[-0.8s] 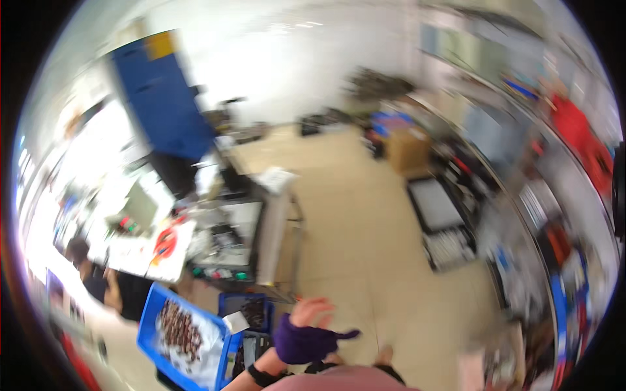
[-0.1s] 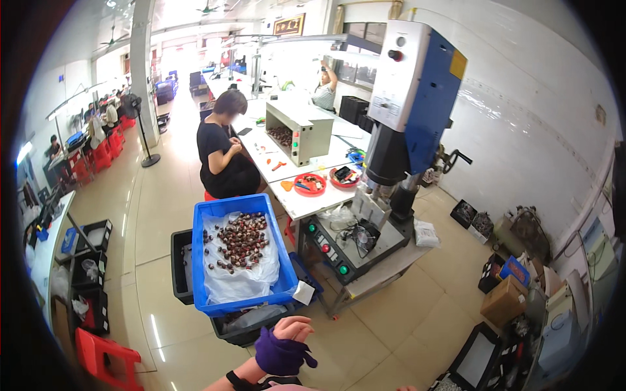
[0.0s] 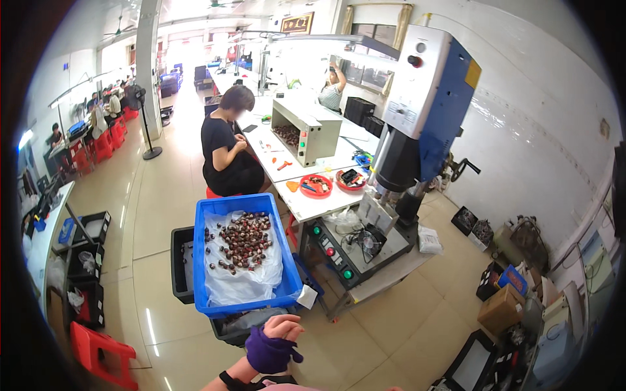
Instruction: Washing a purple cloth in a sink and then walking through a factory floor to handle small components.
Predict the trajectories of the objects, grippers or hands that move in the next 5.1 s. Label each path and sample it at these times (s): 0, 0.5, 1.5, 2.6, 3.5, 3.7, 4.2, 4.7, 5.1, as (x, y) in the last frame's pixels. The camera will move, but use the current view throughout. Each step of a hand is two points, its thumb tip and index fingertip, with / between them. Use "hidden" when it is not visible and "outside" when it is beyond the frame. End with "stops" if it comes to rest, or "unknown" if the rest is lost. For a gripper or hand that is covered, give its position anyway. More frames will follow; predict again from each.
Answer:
purple cloth: (269, 352) (247, 327) (300, 331) (288, 315) (266, 321) (255, 316) (248, 349) (253, 350) (260, 349)
left hand: (297, 332)/(298, 331) (273, 311)/(273, 307) (284, 327)/(293, 317) (305, 322)/(307, 301) (296, 305)/(306, 302) (294, 317)/(298, 323) (269, 365)/(292, 362) (277, 366)/(296, 365) (290, 362)/(288, 360)
right hand: (382, 390)/(382, 386) (325, 351)/(323, 344) (331, 333)/(329, 333) (297, 325)/(295, 308) (308, 339)/(306, 335) (337, 357)/(337, 354) outside outside outside

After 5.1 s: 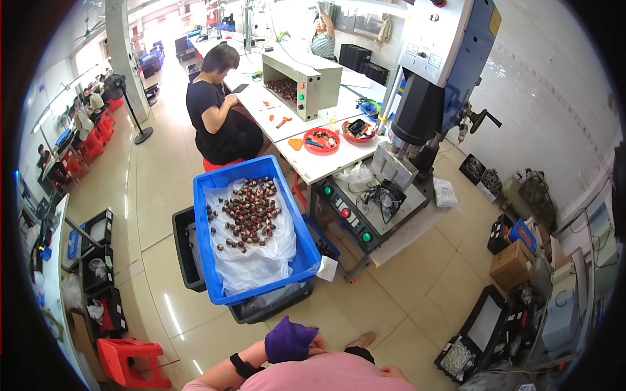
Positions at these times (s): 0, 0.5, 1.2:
purple cloth: (289, 341) (275, 332) (269, 327)
left hand: (322, 351)/(319, 348) (308, 340)/(316, 337) (311, 328)/(316, 319)

